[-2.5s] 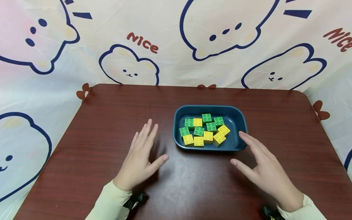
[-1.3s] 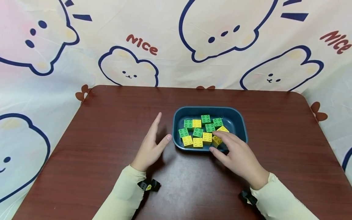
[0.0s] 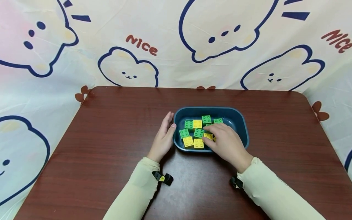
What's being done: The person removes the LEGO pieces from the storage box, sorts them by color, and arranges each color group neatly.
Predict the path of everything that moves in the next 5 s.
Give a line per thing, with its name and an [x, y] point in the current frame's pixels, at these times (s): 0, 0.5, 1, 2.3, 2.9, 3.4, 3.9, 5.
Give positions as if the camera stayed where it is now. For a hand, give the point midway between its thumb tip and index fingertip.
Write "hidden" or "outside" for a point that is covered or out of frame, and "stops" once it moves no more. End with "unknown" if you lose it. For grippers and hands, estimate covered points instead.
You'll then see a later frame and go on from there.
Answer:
green 2x2 LEGO brick: [199, 133] [199, 133] [198, 133] [199, 131] [200, 130] [199, 135] [196, 142] [186, 162]
right hand: [199, 134] [196, 132] [196, 133] [197, 131] [198, 131] [198, 136] [194, 144] [184, 164]

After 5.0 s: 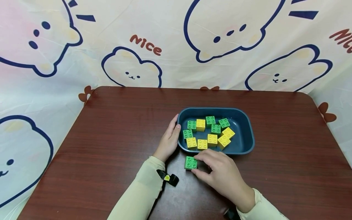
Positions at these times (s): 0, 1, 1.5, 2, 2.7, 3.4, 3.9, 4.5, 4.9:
right hand: [189, 165] [188, 169] [188, 170] [190, 167] [201, 157] [210, 144] [212, 139] [215, 132] [214, 130]

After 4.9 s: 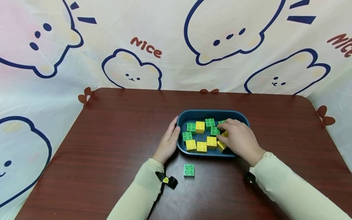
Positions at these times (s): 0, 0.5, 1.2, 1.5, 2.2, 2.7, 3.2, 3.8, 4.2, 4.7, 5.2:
green 2x2 LEGO brick: [215, 131] [215, 131] [216, 130] [216, 131] [214, 138] [212, 145] [208, 155] [203, 166] [202, 170] stops
right hand: [214, 132] [213, 132] [214, 132] [214, 132] [213, 139] [210, 147] [207, 157] [202, 168] [201, 173] [198, 174] [198, 174]

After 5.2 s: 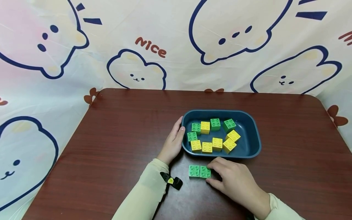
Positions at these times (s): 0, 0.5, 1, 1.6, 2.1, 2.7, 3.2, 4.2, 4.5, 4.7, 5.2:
right hand: [203, 175] [202, 174] [207, 169] [210, 162] [211, 157] [215, 148] [217, 141] [226, 130] [227, 128] stops

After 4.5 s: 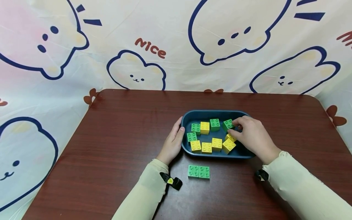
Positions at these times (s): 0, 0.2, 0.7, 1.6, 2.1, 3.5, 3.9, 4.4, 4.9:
green 2x2 LEGO brick: [229, 125] [229, 125] [228, 125] [228, 125] [227, 127] [222, 159] [220, 166] [218, 170] [217, 172]
right hand: [226, 128] [227, 127] [226, 127] [226, 126] [226, 128] [221, 160] [218, 169] [217, 173] [215, 174]

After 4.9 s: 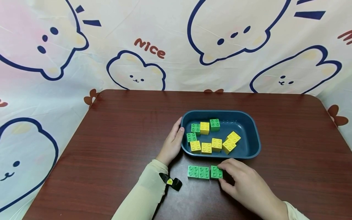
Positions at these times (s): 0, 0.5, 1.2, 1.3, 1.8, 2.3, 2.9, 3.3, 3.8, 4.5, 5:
right hand: [215, 175] [214, 176] [213, 176] [213, 176] [213, 176] [215, 173] [218, 161] [216, 153] [215, 142] [216, 135] [214, 131]

